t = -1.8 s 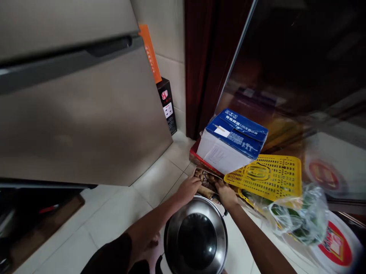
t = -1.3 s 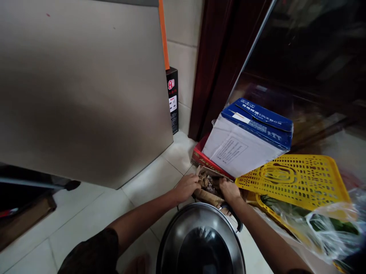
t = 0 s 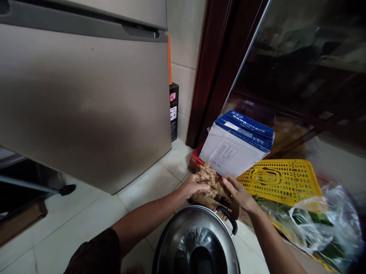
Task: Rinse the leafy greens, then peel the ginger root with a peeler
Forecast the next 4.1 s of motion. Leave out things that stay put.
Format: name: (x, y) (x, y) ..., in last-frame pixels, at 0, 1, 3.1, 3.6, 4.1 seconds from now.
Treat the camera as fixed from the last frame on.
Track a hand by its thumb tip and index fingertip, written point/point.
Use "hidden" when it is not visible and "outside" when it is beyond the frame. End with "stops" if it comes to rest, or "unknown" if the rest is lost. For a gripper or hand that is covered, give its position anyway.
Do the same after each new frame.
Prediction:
large knobby ginger root: (209, 181) (213, 178) (185, 167) stops
left hand: (213, 189)/(213, 183) (212, 191)/(211, 182) (184, 157)/(183, 157) stops
right hand: (222, 180)/(220, 182) (220, 175)/(211, 185) (211, 198)/(211, 199) (212, 196)/(208, 186) (216, 200)/(212, 195)

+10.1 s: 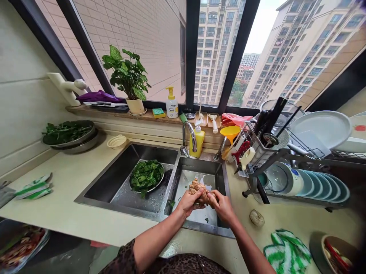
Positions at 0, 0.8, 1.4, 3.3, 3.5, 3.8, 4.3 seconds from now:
large knobby ginger root: (198, 193) (195, 185) (190, 182) (189, 197) (190, 198) (190, 194) (192, 193)
small ginger piece: hidden hidden (209, 187) (203, 200) (202, 201) (202, 199) hidden
left hand: (203, 189)/(204, 192) (198, 182)/(199, 185) (194, 180)/(194, 181) (193, 189)/(189, 185) (194, 191)/(193, 190) (192, 186)/(190, 185) (191, 183)/(192, 186)
right hand: (209, 194)/(208, 200) (202, 184)/(203, 192) (209, 181)/(206, 188) (198, 195)/(199, 196) (201, 189)/(199, 198) (199, 191)/(199, 194) unknown

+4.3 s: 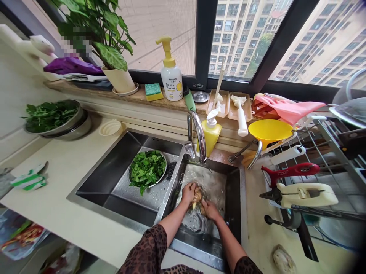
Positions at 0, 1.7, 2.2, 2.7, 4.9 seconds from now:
small ginger piece: hidden hidden hidden (210, 205) (201, 231)
red peeler: (290, 171) (290, 171) (290, 171) (290, 171) (283, 165)
left hand: (196, 186)/(197, 188) (196, 198)/(196, 196) (191, 199)/(189, 201) (203, 197)/(201, 189) unknown

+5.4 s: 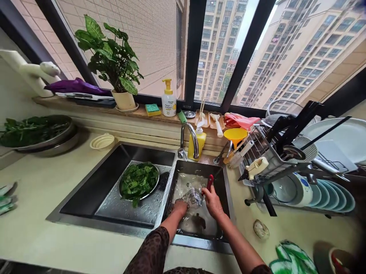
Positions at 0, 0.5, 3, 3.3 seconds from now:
red peeler: (209, 183) (207, 205) (209, 199) (211, 189)
right hand: (209, 195)/(203, 191) (202, 210)/(203, 209) (205, 210)/(205, 209) (203, 196)/(202, 198)

